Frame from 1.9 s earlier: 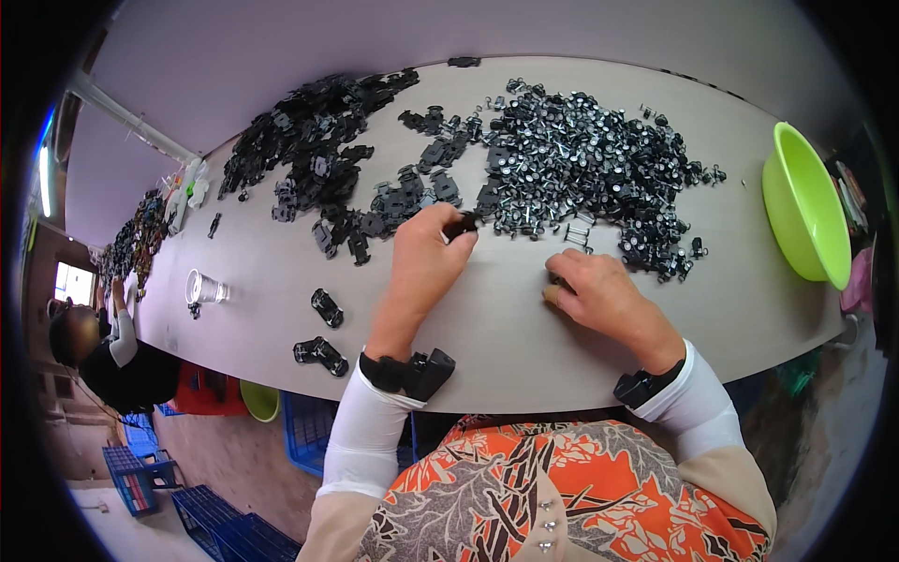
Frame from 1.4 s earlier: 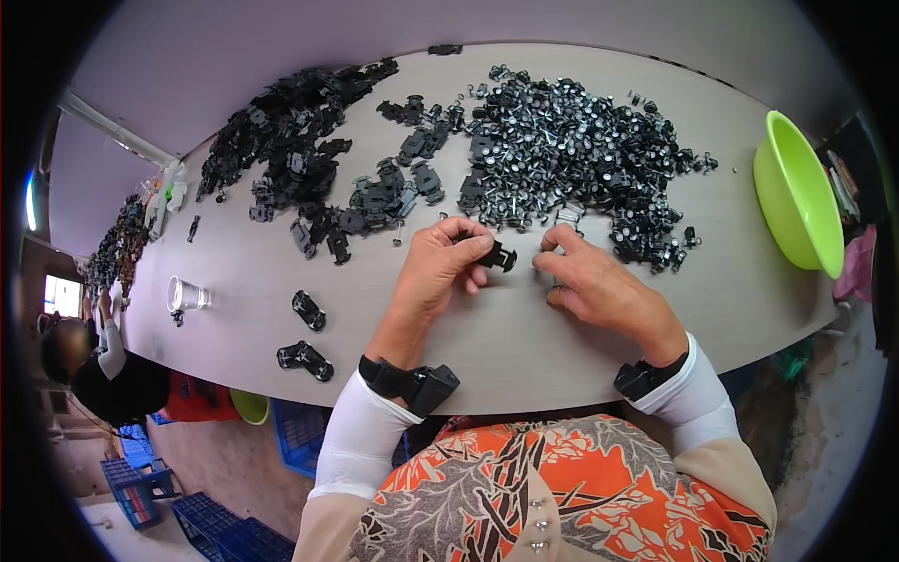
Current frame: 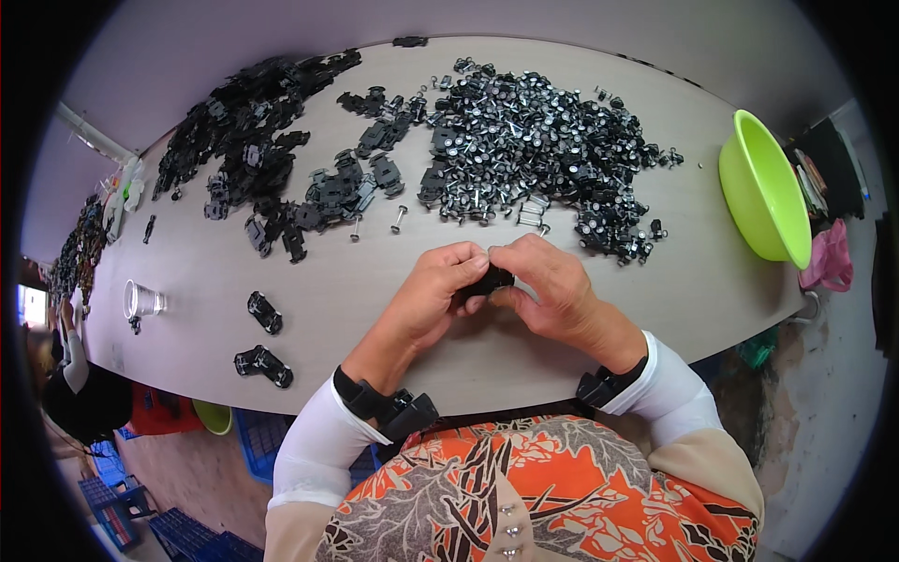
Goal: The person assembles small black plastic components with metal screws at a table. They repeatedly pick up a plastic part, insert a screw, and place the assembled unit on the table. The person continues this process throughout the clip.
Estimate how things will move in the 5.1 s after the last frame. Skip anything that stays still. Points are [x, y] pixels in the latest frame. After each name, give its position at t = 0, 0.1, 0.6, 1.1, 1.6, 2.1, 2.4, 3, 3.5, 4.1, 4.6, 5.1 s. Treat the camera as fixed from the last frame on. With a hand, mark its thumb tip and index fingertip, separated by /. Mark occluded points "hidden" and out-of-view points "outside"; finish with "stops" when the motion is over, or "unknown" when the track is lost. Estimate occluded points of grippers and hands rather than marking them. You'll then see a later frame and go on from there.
black toy car chassis: [483, 282] [487, 282] [483, 279] [483, 270] [483, 267] [491, 270] [495, 275] [458, 294] [262, 308] stops
black toy car chassis: hidden hidden hidden hidden hidden hidden hidden hidden hidden hidden [434, 238] [482, 265]
bunch of black chassis plates: [334, 194] [334, 194] [334, 194] [334, 194] [334, 194] [334, 194] [334, 194] [334, 194] [334, 194] [386, 175] [407, 185] [407, 185]
small black wheeled motor: hidden hidden [575, 232] [541, 288] [496, 268] [500, 271] [501, 274] hidden hidden hidden hidden hidden
left hand: [484, 252]/[489, 271] [487, 251]/[487, 270] [482, 253]/[479, 266] [478, 252]/[484, 257] [468, 248]/[494, 259] [482, 258]/[478, 276] [490, 263]/[487, 281] [466, 292]/[450, 289] [254, 281]/[219, 256] [391, 216]/[370, 187] [474, 262]/[471, 242] [352, 223]/[342, 211]
right hand: [495, 296]/[486, 252] [492, 299]/[487, 251] [588, 230]/[582, 223] [558, 278]/[556, 265] [513, 278]/[501, 270] [513, 275]/[504, 272] [518, 282]/[510, 282] [501, 299]/[483, 270] [512, 263]/[505, 259] [505, 276]/[499, 268] [504, 278]/[497, 269] [506, 264]/[498, 248]

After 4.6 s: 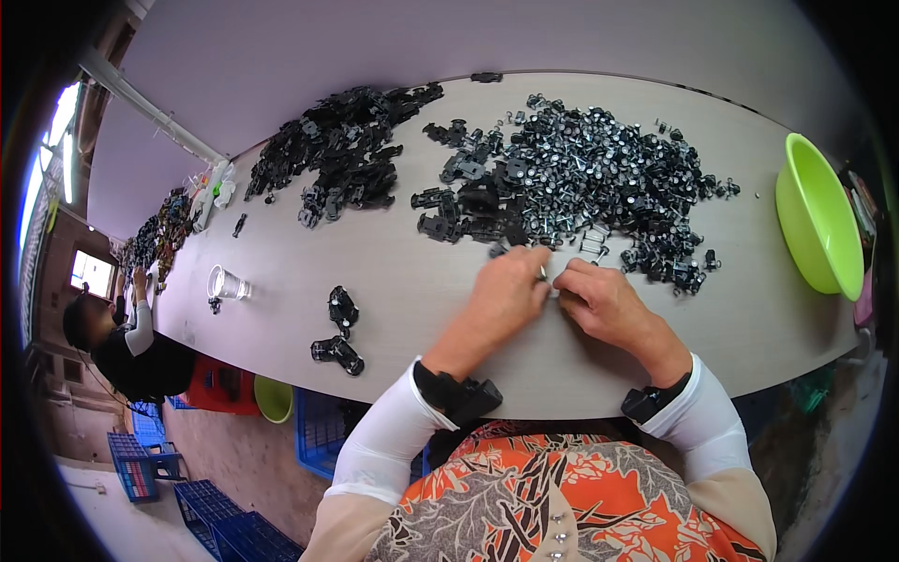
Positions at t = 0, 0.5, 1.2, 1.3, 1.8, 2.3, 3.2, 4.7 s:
black toy car chassis: [440, 228] [444, 229] [522, 279] [527, 280] [536, 276] [544, 301] [547, 314] [562, 303]
black toy car chassis: [501, 253] [530, 270] stops
left hand: [541, 283]/[540, 265] [434, 240]/[426, 229] [514, 297]/[524, 265] [516, 296]/[527, 265] [543, 286]/[547, 288] [547, 282]/[547, 289] [549, 292]/[548, 304] [544, 290]/[566, 288]
right hand: [566, 299]/[560, 290] [568, 285]/[561, 270] [580, 295]/[568, 279] [579, 296]/[568, 279] [569, 304]/[568, 277] [567, 310]/[554, 282] [558, 323]/[558, 303] [620, 290]/[619, 291]

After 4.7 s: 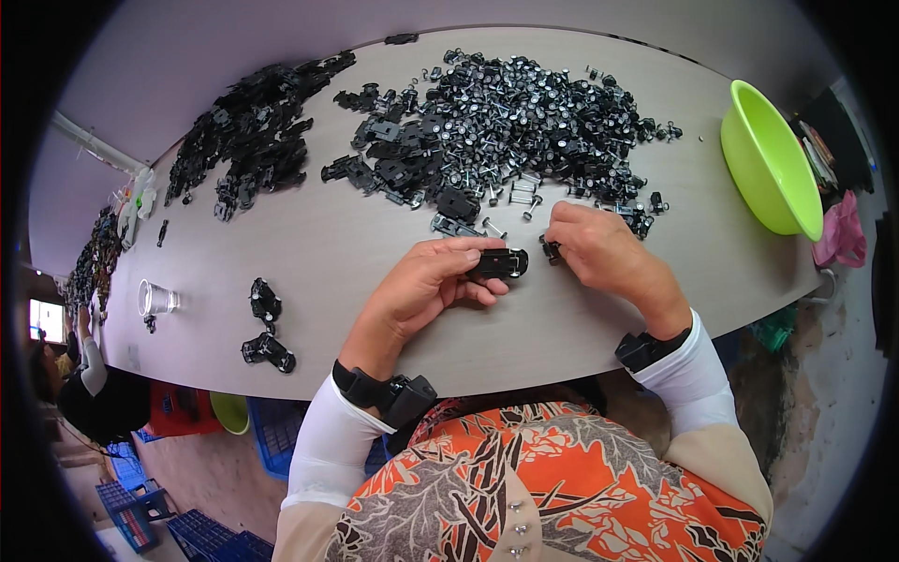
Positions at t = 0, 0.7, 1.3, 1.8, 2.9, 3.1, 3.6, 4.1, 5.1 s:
black toy car chassis: [496, 263] [487, 263] [484, 286] [423, 323] [385, 304] [299, 313] hidden hidden hidden
black toy car chassis: [458, 205] [458, 205] [458, 205] [458, 205] [458, 205] [458, 205] [458, 205] [458, 205] [463, 284]
small black wheeled motor: [551, 249] [493, 260] [490, 282] hidden hidden hidden hidden hidden hidden
left hand: [474, 251]/[499, 247] [470, 242]/[491, 255] [467, 258]/[485, 275] [430, 313]/[409, 322] [374, 317]/[388, 294] [307, 327]/[297, 306] [247, 386]/[239, 379] [254, 336]/[257, 328] [464, 277]/[465, 250]
right hand: [560, 243]/[559, 244] [510, 270]/[498, 262] [505, 287]/[479, 272] [533, 247]/[525, 209] [610, 199]/[610, 196] [601, 204]/[600, 200] [636, 206]/[638, 201] [537, 221]/[531, 219] [548, 239]/[546, 217]

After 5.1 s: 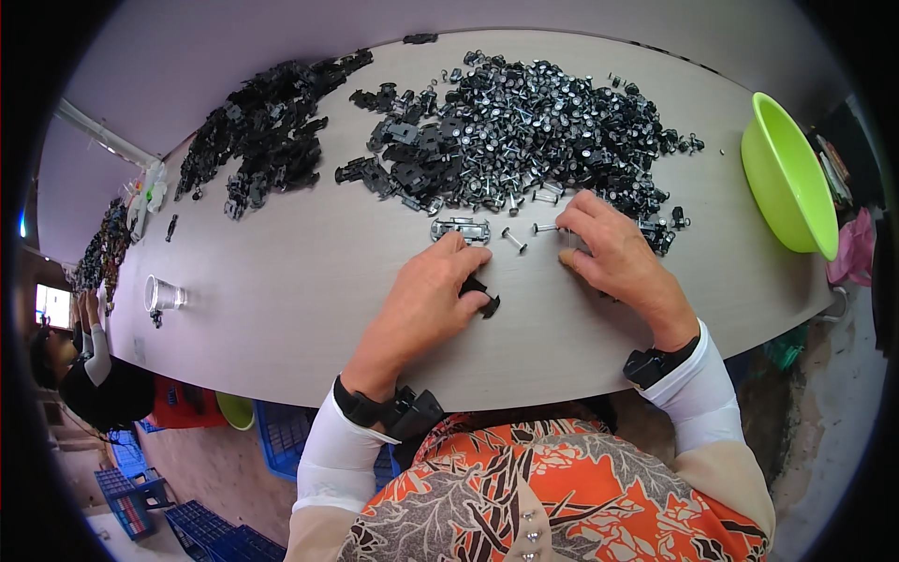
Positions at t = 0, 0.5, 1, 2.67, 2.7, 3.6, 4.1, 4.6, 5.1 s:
black toy car chassis: [479, 295] [504, 264] [511, 265] [521, 281] [521, 279] [481, 286] hidden hidden hidden
metal axle with wheels: [567, 239] [530, 274] hidden hidden hidden hidden hidden hidden hidden
left hand: [481, 288]/[483, 259] [496, 254]/[499, 240] [499, 244]/[508, 257] [506, 256]/[531, 269] [507, 257]/[530, 269] [486, 277]/[465, 271] [295, 428]/[286, 433] [458, 236]/[462, 218] [472, 214]/[471, 219]
right hand: [568, 251]/[567, 228] [527, 291]/[519, 258] [532, 283]/[525, 254] [546, 284]/[542, 282] [546, 284]/[543, 282] [533, 272]/[520, 250] [527, 249]/[507, 240] [526, 267]/[528, 265] [522, 271]/[514, 237]

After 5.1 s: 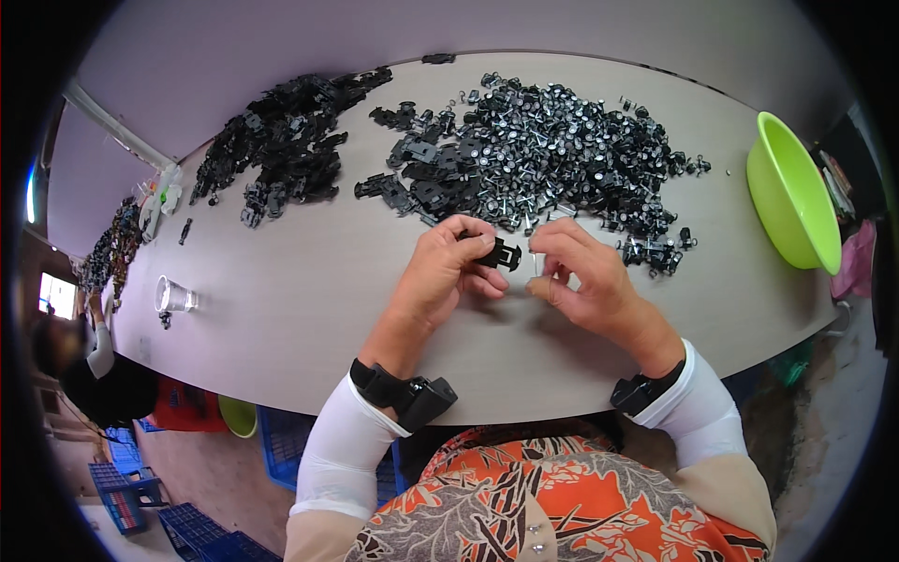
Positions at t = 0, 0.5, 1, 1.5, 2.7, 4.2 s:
black toy car chassis: [493, 253] [515, 274] [518, 285] [515, 277] [530, 278] hidden
small black wheeled motor: hidden hidden hidden [615, 276] [537, 276] hidden
left hand: [488, 232]/[487, 237] [512, 251]/[513, 264] [512, 255]/[511, 273] [516, 259]/[517, 267] [519, 259]/[530, 274] [277, 385]/[269, 391]
right hand: [535, 288]/[529, 254] [533, 291]/[525, 260] [533, 305]/[544, 293] [634, 254]/[630, 246] [554, 286]/[546, 282] [544, 253]/[549, 245]

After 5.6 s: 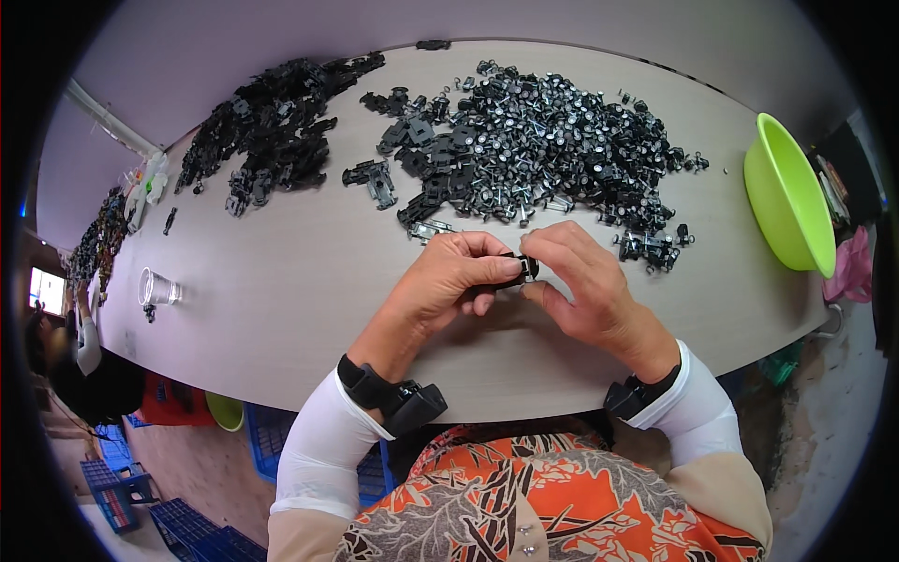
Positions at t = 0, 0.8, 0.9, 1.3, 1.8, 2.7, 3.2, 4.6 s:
black toy car chassis: [506, 274] [518, 293] [524, 295] [520, 275] [520, 281] [526, 277] [529, 276] [447, 341]
small black wheeled motor: hidden hidden hidden [587, 262] [578, 243] [594, 240] [539, 273] hidden
left hand: [517, 261]/[511, 265] [528, 282]/[518, 290] [532, 282]/[523, 294] [522, 272]/[523, 266] [518, 277]/[521, 270] [517, 257]/[522, 264] [515, 265]/[521, 270] [447, 343]/[420, 334]
right hand: [527, 285]/[522, 244] [611, 259]/[602, 245] [633, 255]/[622, 252] [607, 275]/[600, 269] [593, 251]/[595, 243] [600, 236]/[605, 230] [557, 283]/[548, 274] [544, 292]/[533, 274]

